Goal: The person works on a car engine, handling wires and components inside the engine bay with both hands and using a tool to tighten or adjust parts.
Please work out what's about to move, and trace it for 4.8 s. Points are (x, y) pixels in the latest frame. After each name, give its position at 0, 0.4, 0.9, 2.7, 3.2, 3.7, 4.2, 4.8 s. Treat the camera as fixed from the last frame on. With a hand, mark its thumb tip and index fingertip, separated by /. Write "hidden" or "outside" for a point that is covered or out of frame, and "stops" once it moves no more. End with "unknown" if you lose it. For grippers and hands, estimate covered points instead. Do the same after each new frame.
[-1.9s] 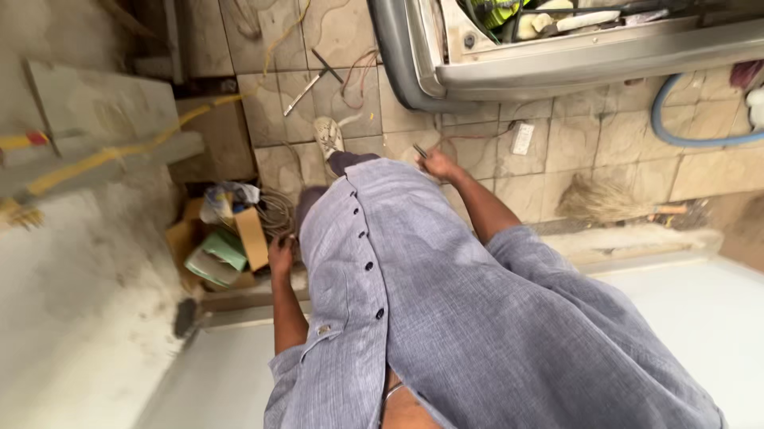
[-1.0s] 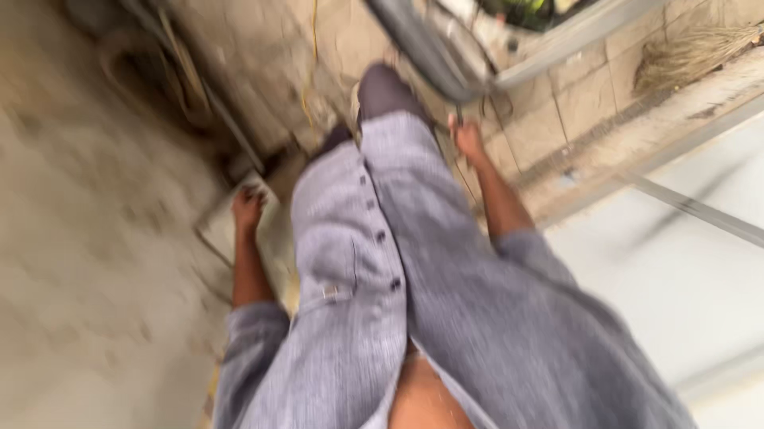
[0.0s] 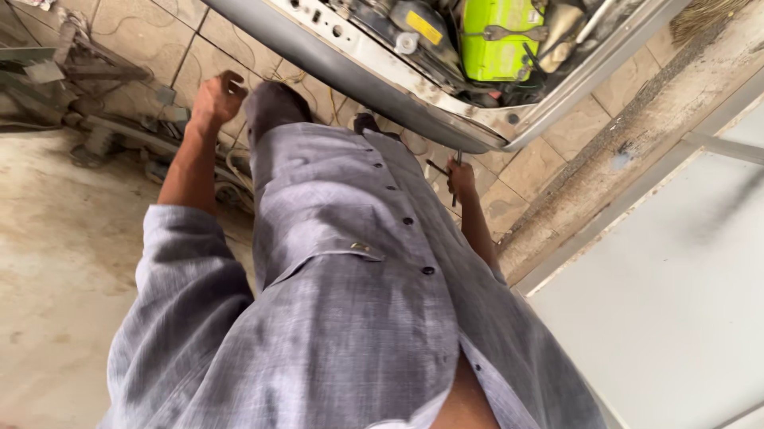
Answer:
dark metal T-handle socket wrench: (451, 178) (394, 183) (304, 102) (227, 65) (238, 91) (248, 84) (241, 32) (268, 30)
small silver spanner: hidden hidden hidden hidden hidden hidden (295, 71) (311, 79)
left hand: (243, 89)/(238, 78) (203, 59)/(204, 48) (127, 71)/(127, 64) unknown
right hand: (448, 153)/(449, 170) (401, 167)/(396, 184) (325, 107)/(325, 134) (214, 91)/(195, 105) (227, 118)/(205, 128) (241, 100)/(230, 113) (218, 19)/(231, 14) (346, 106)/(345, 104)

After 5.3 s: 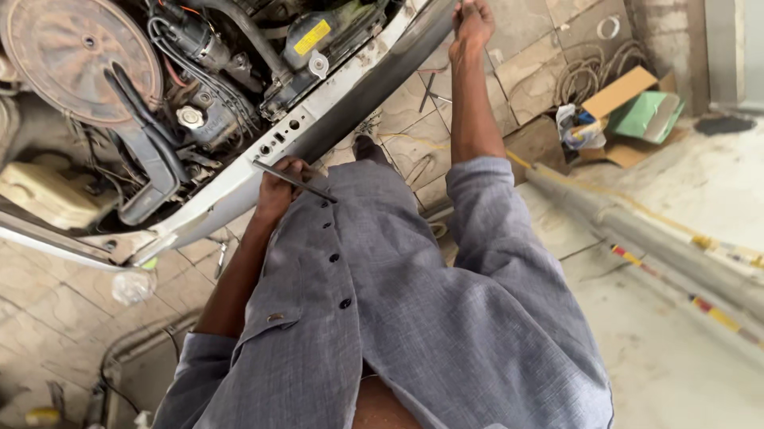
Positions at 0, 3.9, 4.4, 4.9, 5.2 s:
dark metal T-handle socket wrench: (295, 181) (317, 189) (315, 191) (317, 188) (323, 172)
left hand: (297, 162)/(307, 170) (317, 168)/(327, 175) (314, 170)/(324, 177) (315, 168)/(326, 175) (322, 157)/(325, 154)

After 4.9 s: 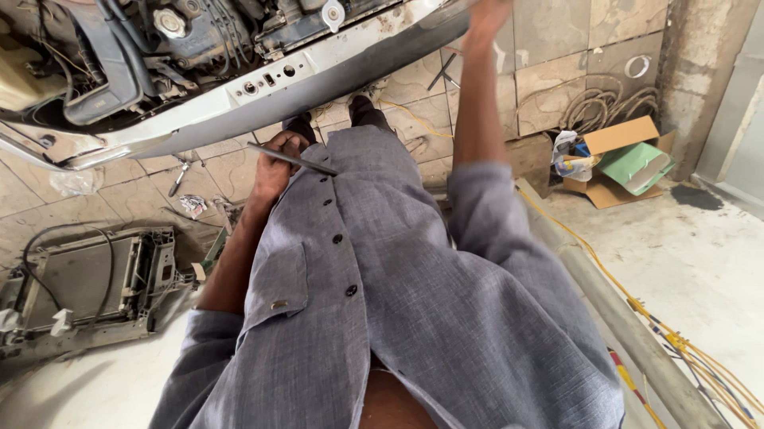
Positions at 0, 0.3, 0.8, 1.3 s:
dark metal T-handle socket wrench: (292, 160) (303, 144) (291, 149) (212, 151)
left hand: (296, 138)/(306, 148) (306, 128)/(311, 125) (302, 132)/(304, 117) (251, 118)/(253, 103)
right hand: outside (307, 135)/(297, 121) (253, 156)/(260, 134) (212, 162)/(221, 163)

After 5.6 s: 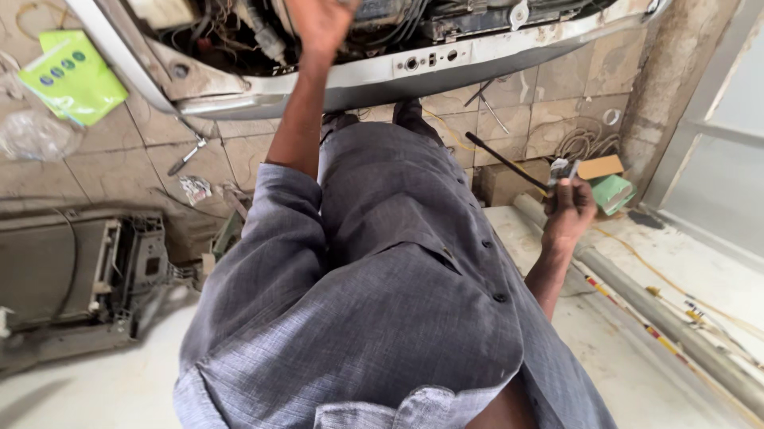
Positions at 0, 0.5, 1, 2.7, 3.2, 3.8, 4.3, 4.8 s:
dark metal T-handle socket wrench: (516, 168) (624, 120) (652, 67) (446, 81) (587, 128) (537, 78) (445, 67) (362, 80)
round air filter housing with intake snout: (340, 10) (449, 13) (466, 8) (444, 24) (458, 22) (478, 20) (463, 6) (443, 16)
left hand: (354, 5)/outside (406, 48)/(408, 13) (430, 59)/(452, 41) (358, 76)/(333, 45) unknown
right hand: (566, 181)/(563, 184) (696, 145)/(699, 151) (731, 83)/(735, 93) (496, 83)/(500, 96) (626, 151)/(627, 161) (580, 96)/(582, 99) (467, 50)/(470, 62) (384, 78)/(386, 90)

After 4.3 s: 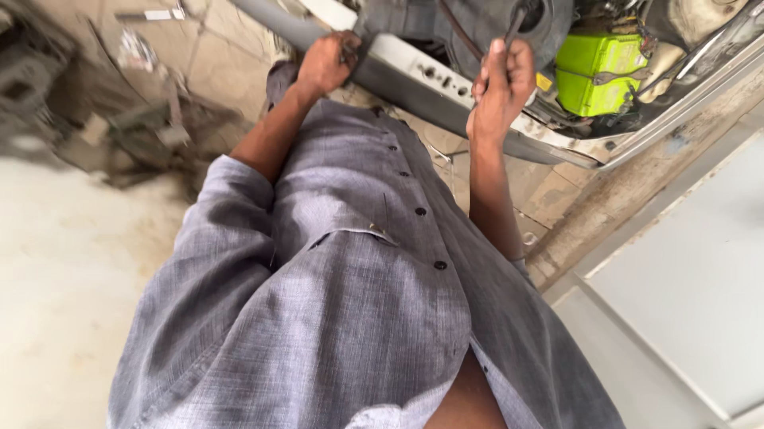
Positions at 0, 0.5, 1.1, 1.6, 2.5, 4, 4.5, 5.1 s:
dark metal T-handle socket wrench: (475, 45) (400, 8) (389, 6) (394, 21) (396, 15) outside outside outside
left hand: (352, 50)/(357, 38) (306, 13)/(314, 3) (386, 29)/outside (380, 38)/outside (378, 23)/outside outside outside (349, 3)/outside
right hand: (502, 41)/(496, 56) (421, 18)/(415, 33) (383, 18)/(388, 11) (374, 38)/(384, 13) (378, 27)/(387, 3) unknown

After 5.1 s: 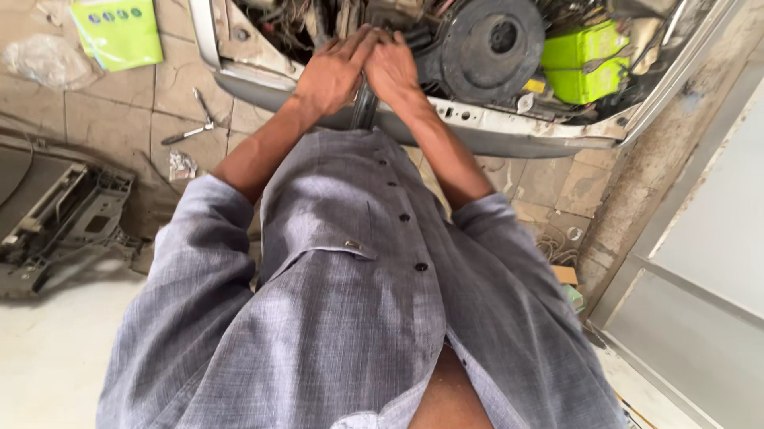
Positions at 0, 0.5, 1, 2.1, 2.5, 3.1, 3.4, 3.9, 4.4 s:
dark metal T-handle socket wrench: (375, 36) (386, 22) outside (402, 21) (390, 12) (420, 13) (409, 17) (397, 20) (368, 15)
left hand: (362, 73)/(372, 28) (387, 60)/(375, 39) (366, 54)/(379, 3) (401, 31)/(382, 17) (404, 28)/(383, 7) (412, 37)/outside (395, 30)/outside (392, 33)/(380, 37) (366, 38)/outside
right hand: (375, 61)/(375, 46) (383, 39)/(389, 19) (401, 47)/(396, 6) outside outside (425, 14)/(419, 12) outside outside (377, 23)/(374, 13)

